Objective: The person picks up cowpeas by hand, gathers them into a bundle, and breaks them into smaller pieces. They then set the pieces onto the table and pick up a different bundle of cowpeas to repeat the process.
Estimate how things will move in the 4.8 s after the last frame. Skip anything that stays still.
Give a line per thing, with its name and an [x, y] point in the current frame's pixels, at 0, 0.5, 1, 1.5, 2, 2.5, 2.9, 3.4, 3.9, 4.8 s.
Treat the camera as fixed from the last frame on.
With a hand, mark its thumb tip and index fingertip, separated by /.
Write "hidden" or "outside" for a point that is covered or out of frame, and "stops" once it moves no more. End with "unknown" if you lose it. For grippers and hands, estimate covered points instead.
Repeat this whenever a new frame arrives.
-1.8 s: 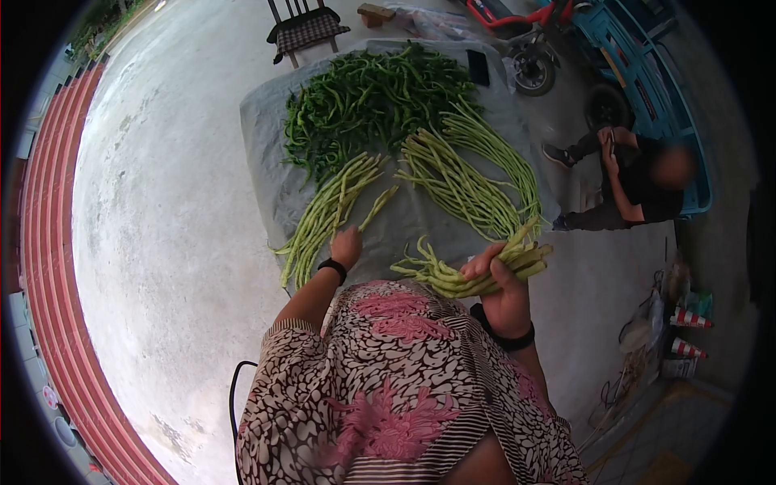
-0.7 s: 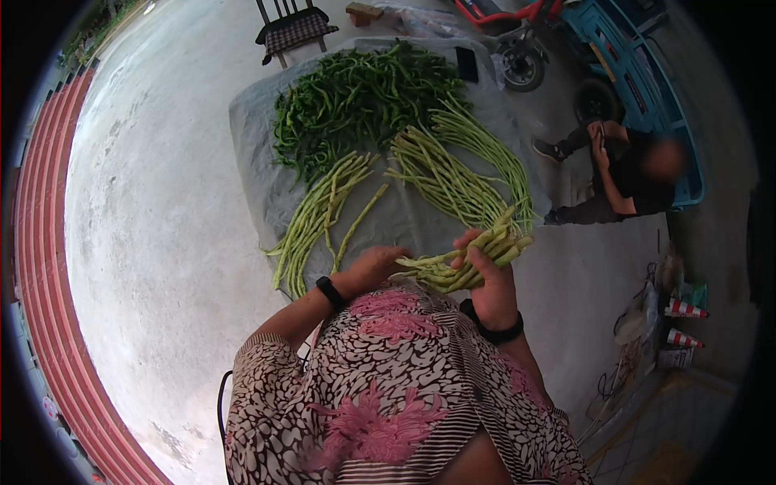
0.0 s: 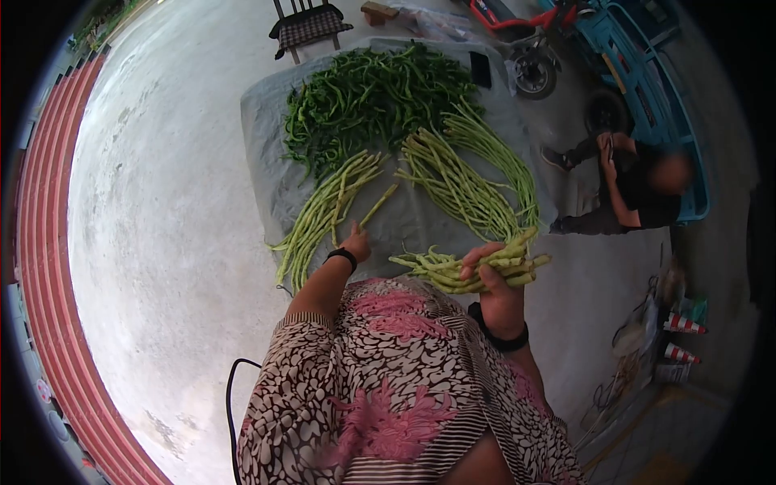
single long cowpea: [364, 222] [374, 244] [378, 263] [383, 256] [434, 244] [446, 267] hidden hidden hidden hidden
single long cowpea: hidden hidden hidden hidden [336, 212] [336, 212] [336, 212] [337, 206] [355, 200] hidden
left hand: [363, 247]/[364, 232] [362, 251]/[362, 245] [369, 265]/[365, 261] [378, 274]/[375, 267] [421, 264]/[426, 250] [398, 271]/[403, 259] [339, 266]/[348, 256] [346, 226]/[342, 209] [362, 203]/[363, 204] [384, 233]/[382, 213]
right hand: [486, 266]/[478, 255] [480, 271]/[474, 257] [478, 280]/[474, 268] [476, 284]/[470, 275] [495, 248]/[489, 240] [510, 249]/[502, 240] [517, 260]/[508, 246] [496, 259]/[488, 249] [488, 253]/[488, 246] [498, 254]/[494, 245]

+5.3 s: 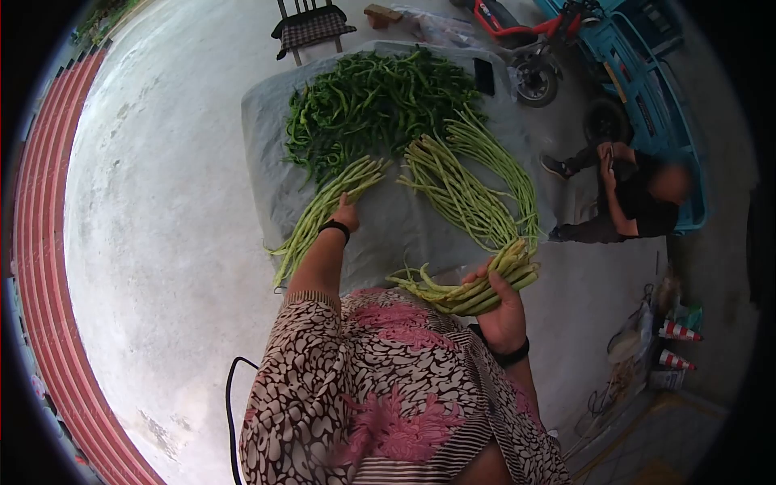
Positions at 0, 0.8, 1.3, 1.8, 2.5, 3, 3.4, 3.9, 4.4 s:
single long cowpea: [353, 198] [395, 217] [468, 273] hidden hidden hidden hidden hidden hidden
single long cowpea: hidden [341, 223] [341, 223] [346, 227] [432, 239] [444, 272] hidden hidden hidden
single long cowpea: hidden hidden hidden hidden hidden hidden hidden [334, 193] [322, 210]
left hand: [349, 217]/[353, 202] [392, 228]/[388, 224] [441, 289]/[443, 276] [357, 236]/[360, 232] [434, 244]/[432, 230] [403, 223]/[406, 212] [345, 204]/[337, 182] [339, 196]/[338, 190] [340, 198]/[332, 197]
right hand: [495, 274]/[492, 263] [490, 271]/[484, 261] [489, 270]/[482, 264] [484, 273]/[478, 269] [479, 267]/[479, 256] [483, 270]/[479, 264] [477, 284]/[475, 278] [489, 281]/[480, 267] [486, 279]/[478, 264]

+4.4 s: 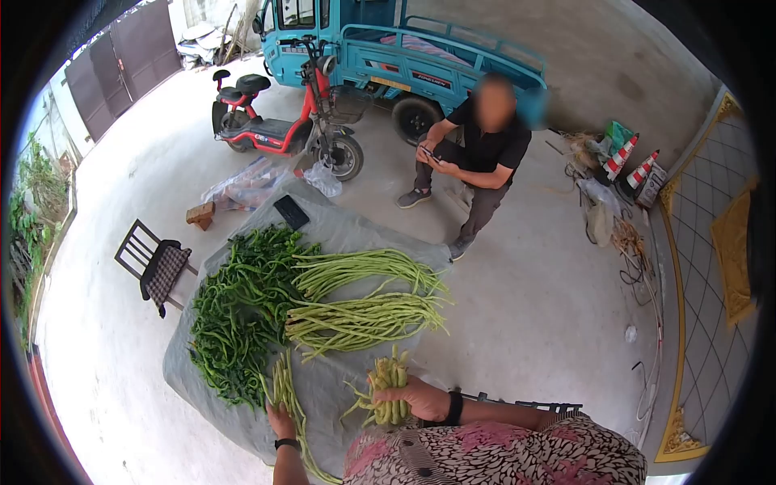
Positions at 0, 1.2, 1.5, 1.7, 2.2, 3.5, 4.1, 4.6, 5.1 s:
bundle of cowpeas: [388, 393] [372, 401] [378, 404] [380, 401] [380, 399] [379, 413] [383, 404] stops
single long cowpea: [276, 418] [336, 413] [341, 417] [340, 424] [342, 417] [330, 418] [358, 419] hidden hidden
left hand: [279, 402]/[274, 405] [348, 420]/[341, 418] [355, 422]/[349, 419] [356, 421]/[350, 418] [355, 420]/[349, 416] [332, 418]/[335, 409] [361, 421]/[360, 411] [400, 438]/[361, 403] [405, 429]/[387, 398]
right hand: [379, 392]/[370, 385] [361, 391]/[346, 394] [372, 392]/[359, 388] [379, 385]/[366, 378] [377, 387]/[365, 384] [374, 411]/[360, 402] [378, 407]/[358, 394] [385, 412]/[371, 406] [382, 412]/[370, 398]

